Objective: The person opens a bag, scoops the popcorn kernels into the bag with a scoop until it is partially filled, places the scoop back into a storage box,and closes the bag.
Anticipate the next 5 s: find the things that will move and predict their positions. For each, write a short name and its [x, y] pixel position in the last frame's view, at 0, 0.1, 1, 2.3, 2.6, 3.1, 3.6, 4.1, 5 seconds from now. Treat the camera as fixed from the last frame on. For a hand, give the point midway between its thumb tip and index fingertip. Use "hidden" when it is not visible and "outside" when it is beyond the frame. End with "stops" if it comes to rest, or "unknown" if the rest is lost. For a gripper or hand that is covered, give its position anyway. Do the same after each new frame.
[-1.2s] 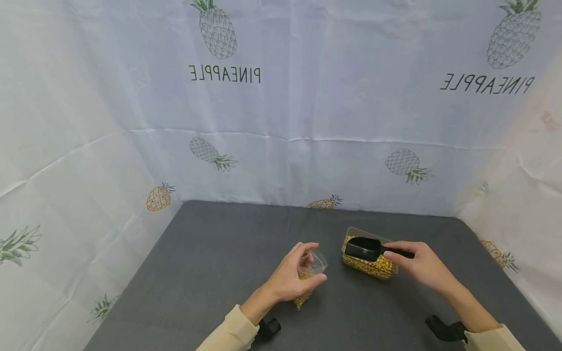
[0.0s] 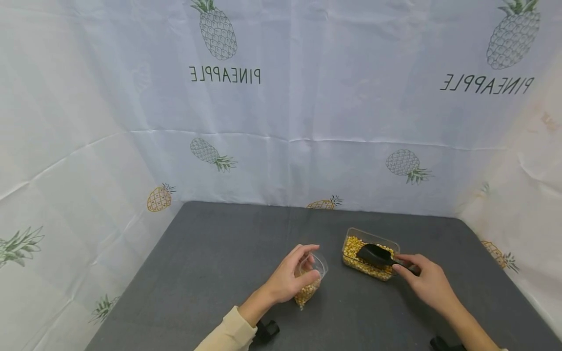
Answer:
left hand: [321, 261] [318, 257] [314, 254] [310, 256] [305, 257] [304, 258] [302, 257] [303, 257] [306, 260]
right hand: [397, 266] [398, 266] [367, 273] [323, 285] [330, 275] [340, 262] [340, 263] [339, 261] [333, 264]

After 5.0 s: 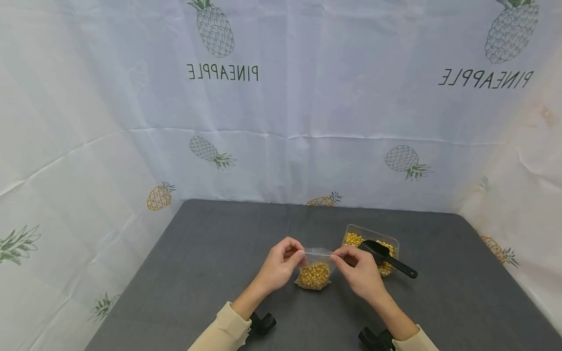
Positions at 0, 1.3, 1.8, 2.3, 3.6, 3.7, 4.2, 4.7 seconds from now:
clear zip bag of popcorn kernels: [314, 270] [315, 273] [314, 271] [316, 273] [316, 274] [316, 276] [313, 285] [311, 274]
left hand: [305, 256] [318, 263] [314, 259] [322, 264] [304, 260] [303, 260] [298, 263] [299, 251]

